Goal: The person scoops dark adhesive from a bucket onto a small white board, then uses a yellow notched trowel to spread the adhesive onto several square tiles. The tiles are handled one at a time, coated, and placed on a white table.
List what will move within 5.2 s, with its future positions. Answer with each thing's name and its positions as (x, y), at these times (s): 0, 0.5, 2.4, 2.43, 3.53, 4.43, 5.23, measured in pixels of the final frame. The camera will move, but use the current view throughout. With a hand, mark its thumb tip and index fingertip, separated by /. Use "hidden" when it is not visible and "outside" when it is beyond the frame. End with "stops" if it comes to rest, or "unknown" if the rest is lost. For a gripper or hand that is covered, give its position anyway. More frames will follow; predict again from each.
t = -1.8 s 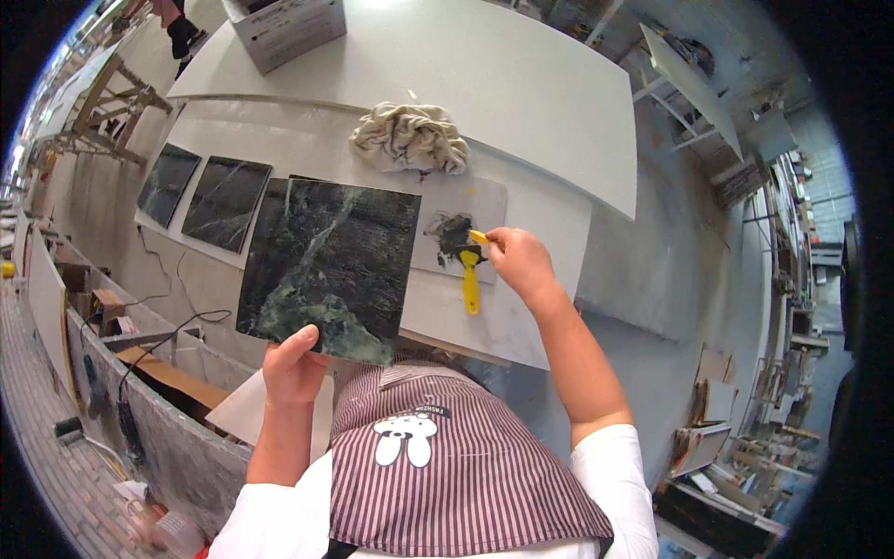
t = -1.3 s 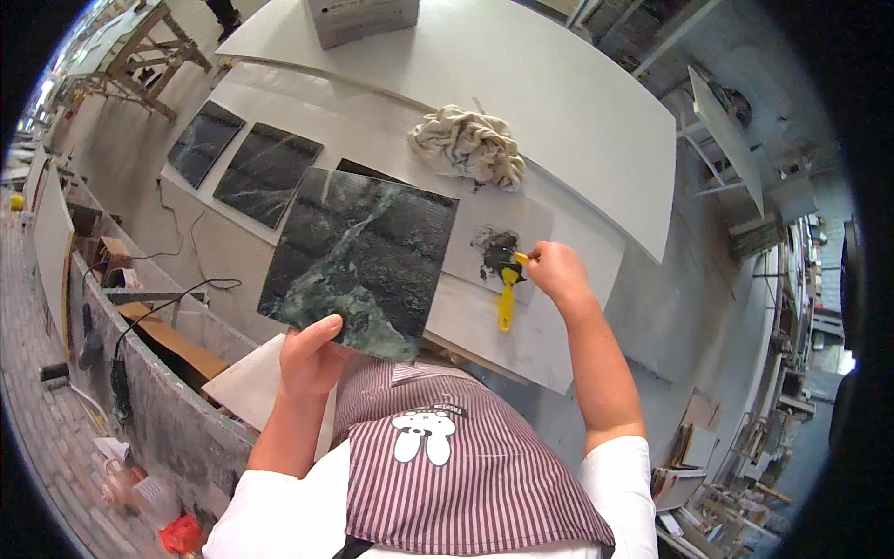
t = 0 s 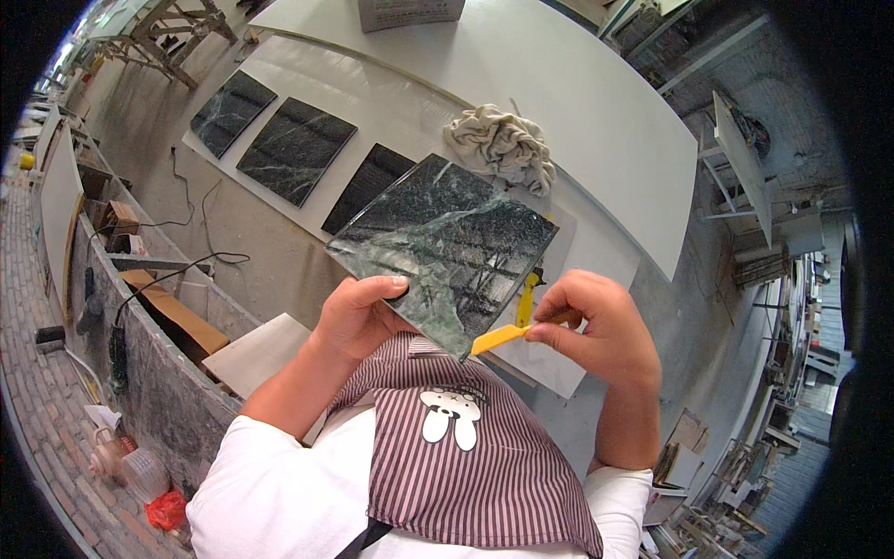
dark green marble tile with broad pale patch: (443, 252) (443, 253) (580, 321) (579, 320) (588, 311) stops
dark marble tile with thin veins: (367, 187) (367, 187) (367, 187) (367, 187) (367, 187) (398, 225) (378, 260)
slim orange-yellow scraper: (500, 337) (485, 348) (597, 406) (597, 404) (538, 358) (461, 282) (511, 320)
left hand: (400, 279)/(427, 262) (399, 280)/(423, 262) (564, 359)/(566, 363) (563, 359)/(564, 363) (368, 258)/(365, 242) (360, 221)/(344, 206) (320, 255)/(314, 247)
right hand: (531, 338)/(544, 317) (515, 342)/(534, 321) (599, 392)/(586, 397) (598, 390)/(586, 394) (518, 355)/(495, 368) (441, 276)/(423, 279) (496, 321)/(500, 314)

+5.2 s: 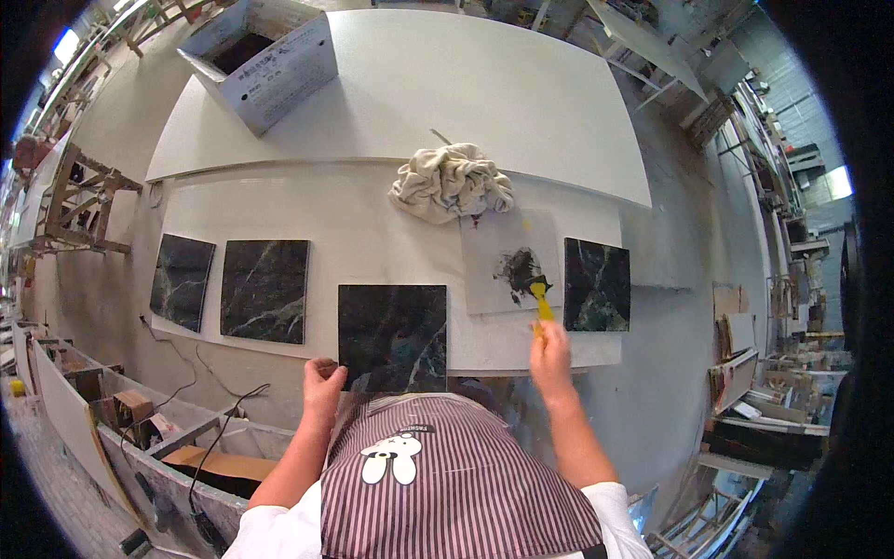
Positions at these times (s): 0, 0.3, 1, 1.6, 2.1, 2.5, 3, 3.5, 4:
dark marble tile with thin veins: (393, 338) (395, 342) (384, 335) (374, 335) (378, 343) (374, 344) (369, 331) (372, 327) (360, 320)
yellow putty knife with wide blade: (542, 302) (544, 303) (531, 285) (526, 282) (471, 286) (465, 293) (482, 349) (480, 363) (494, 380)
slim orange-yellow scraper: (538, 330) (529, 322) (533, 293) (552, 278) (546, 314) (540, 318) (552, 375) (552, 396) (547, 403)
left hand: (343, 367)/(332, 361) (357, 359)/(355, 355) (345, 356)/(355, 345) (328, 356)/(347, 339) (329, 365)/(355, 341) (328, 365)/(353, 341) (319, 355)/(343, 333) (320, 351)/(346, 330) (303, 347)/(332, 330)
right hand: (526, 338)/(526, 330) (543, 333)/(552, 312) (534, 298)/(537, 282) (539, 293)/(536, 288) (499, 317)/(491, 280) (494, 322)/(486, 288) (515, 375)/(503, 340) (509, 391)/(501, 352) (523, 399)/(515, 368)

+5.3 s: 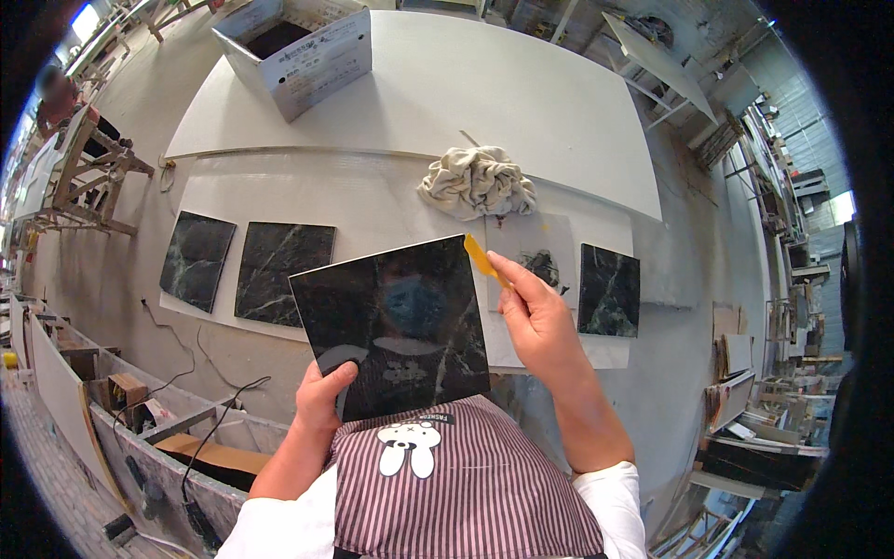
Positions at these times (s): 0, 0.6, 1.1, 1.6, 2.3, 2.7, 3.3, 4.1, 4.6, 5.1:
dark marble tile with thin veins: (395, 328) (389, 319) (374, 297) (363, 291) (383, 293) (400, 303) (399, 314) (430, 309) (432, 258) (381, 282)
slim orange-yellow scraper: (482, 260) (472, 286) (475, 336) (479, 356) (533, 360) (536, 362) (544, 350) (486, 295) (549, 246) (488, 300)
left hand: (349, 365)/(364, 354) (341, 358)/(355, 333) (326, 339)/(339, 311) (316, 333)/(331, 309) (325, 327)/(354, 316) (346, 334)/(374, 319) (367, 333)/(375, 324) (405, 309)/(399, 290) (428, 407)/(439, 393) (391, 336)/(410, 320)
right hand: (505, 295)/(495, 257) (499, 326)/(486, 288) (503, 372)/(490, 335) (508, 389)/(495, 356) (547, 391)/(540, 361) (548, 389)/(540, 364) (549, 379)/(544, 356) (493, 300)/(482, 266) (506, 263)/(503, 268) (469, 314)/(469, 307)

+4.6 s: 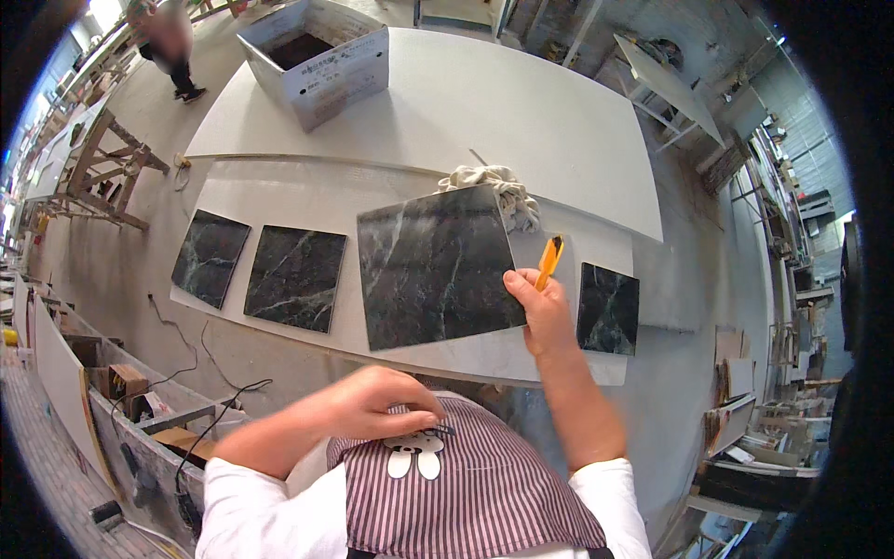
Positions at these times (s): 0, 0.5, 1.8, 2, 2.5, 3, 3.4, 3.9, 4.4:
dark marble tile with thin veins: (437, 268) (388, 289) (389, 310) (385, 309) (389, 307) (388, 307) (386, 306) (382, 287) (379, 277)
yellow putty knife with wide blade: (539, 334) (539, 334) (554, 296) (545, 301) (518, 275) (484, 279) (480, 300) (476, 339) (479, 362)
slim orange-yellow scraper: (549, 261) (489, 311) (558, 307) (551, 312) (552, 307) (517, 314) (512, 332) (511, 374) (513, 400)
left hand: (425, 406)/(436, 395) (394, 341)/(414, 327) (388, 362)/(401, 344) (391, 365)/(396, 341) (395, 366)/(400, 346) (394, 370)/(400, 339) (391, 367)/(401, 342) (391, 344)/(401, 324) (387, 332)/(401, 318)
right hand: (507, 275)/(504, 281) (470, 323)/(471, 317) (551, 310)/(555, 298) (546, 317)/(551, 308) (533, 317)/(529, 289) (496, 322)/(498, 287) (491, 342)/(493, 309) (494, 383)/(490, 348) (502, 403)/(494, 368)

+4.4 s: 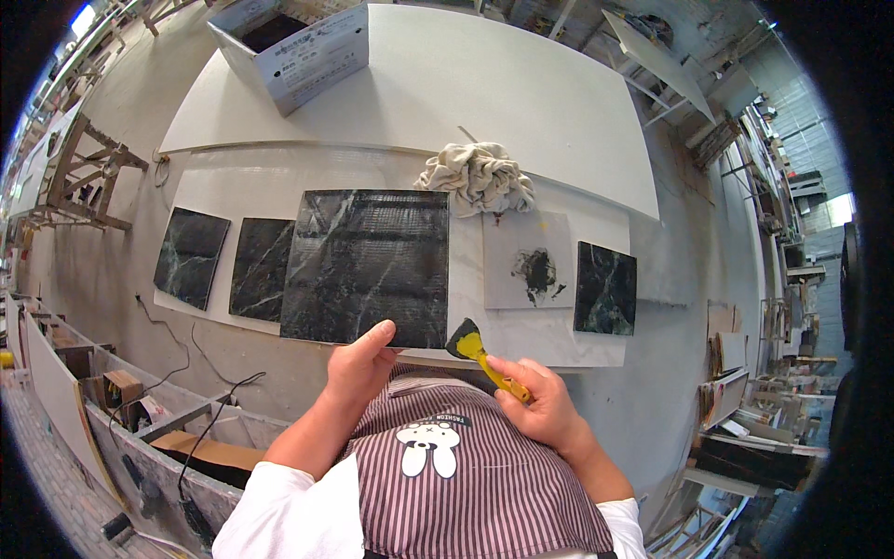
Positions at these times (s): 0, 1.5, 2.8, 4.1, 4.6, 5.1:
dark marble tile with thin veins: (367, 267) (369, 287) (355, 277) (359, 253) (405, 265) (427, 282)
yellow putty knife with wide blade: (482, 358) (539, 307) stops
slim orange-yellow scraper: (515, 390) (463, 261) (443, 296) (459, 374) (511, 356) (517, 375)
left hand: (380, 326)/(394, 309) (391, 361)/(388, 333) (383, 339)/(388, 325) (377, 309)/(387, 287) (389, 319)/(411, 298) (415, 337)/(434, 302)
right hand: (504, 393)/(494, 358) (480, 290)/(474, 258) (462, 337)/(454, 300) (477, 394)/(468, 360) (522, 388)/(514, 360) (537, 386)/(529, 368)

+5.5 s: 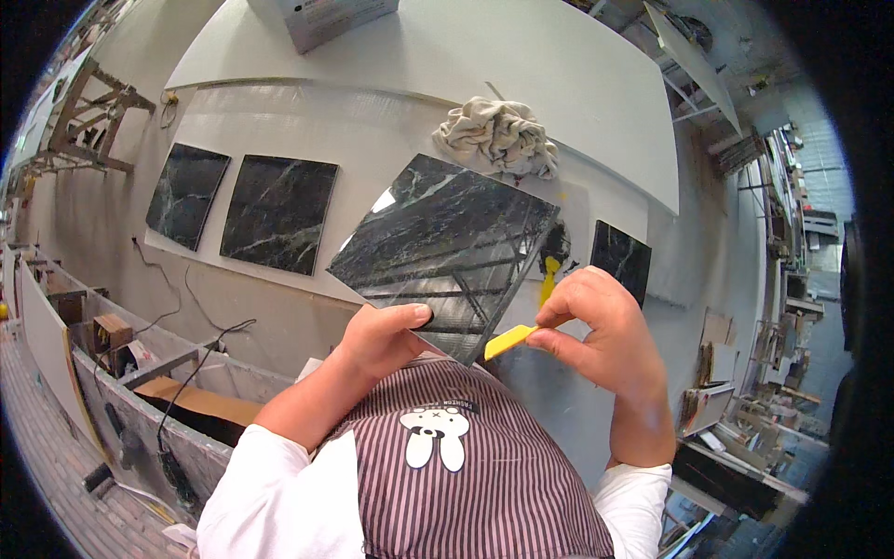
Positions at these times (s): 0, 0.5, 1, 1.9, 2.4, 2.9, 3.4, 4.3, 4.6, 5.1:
dark marble tile with thin veins: (446, 256) (409, 253) (401, 271) (420, 263) (420, 263) (420, 263) (420, 263) (420, 263) (420, 263) hidden
dark marble tile with crossing green veins: (278, 212) (278, 212) (278, 212) (278, 212) (277, 226) (265, 245) (274, 245) (351, 257) (351, 252) (372, 251)
yellow putty knife with wide blade: (549, 279) (549, 279) (549, 279) (549, 279) (549, 279) (549, 279) (549, 279) (555, 249) (557, 263) (502, 232)
slim orange-yellow scraper: (510, 340) (565, 336) (555, 338) (442, 286) (308, 259) (431, 264) (547, 296) (561, 258) (564, 254) (555, 272)
left hand: (426, 312)/(453, 277) (414, 305)/(432, 295) (417, 313)/(427, 314) (233, 258)/(221, 247) (250, 257)/(221, 243) (244, 279)/(253, 273) (238, 288)/(252, 267) (302, 298)/(321, 279) (308, 299)/(327, 279) (345, 323)/(365, 307)
right hand: (536, 340)/(553, 322) (530, 346)/(543, 333) (528, 345)/(529, 349) (406, 296)/(395, 306) (300, 278)/(307, 281) (416, 280)/(408, 275) (538, 301)/(557, 284) (556, 268)/(561, 264) (566, 272)/(567, 270) (512, 277)/(509, 237)

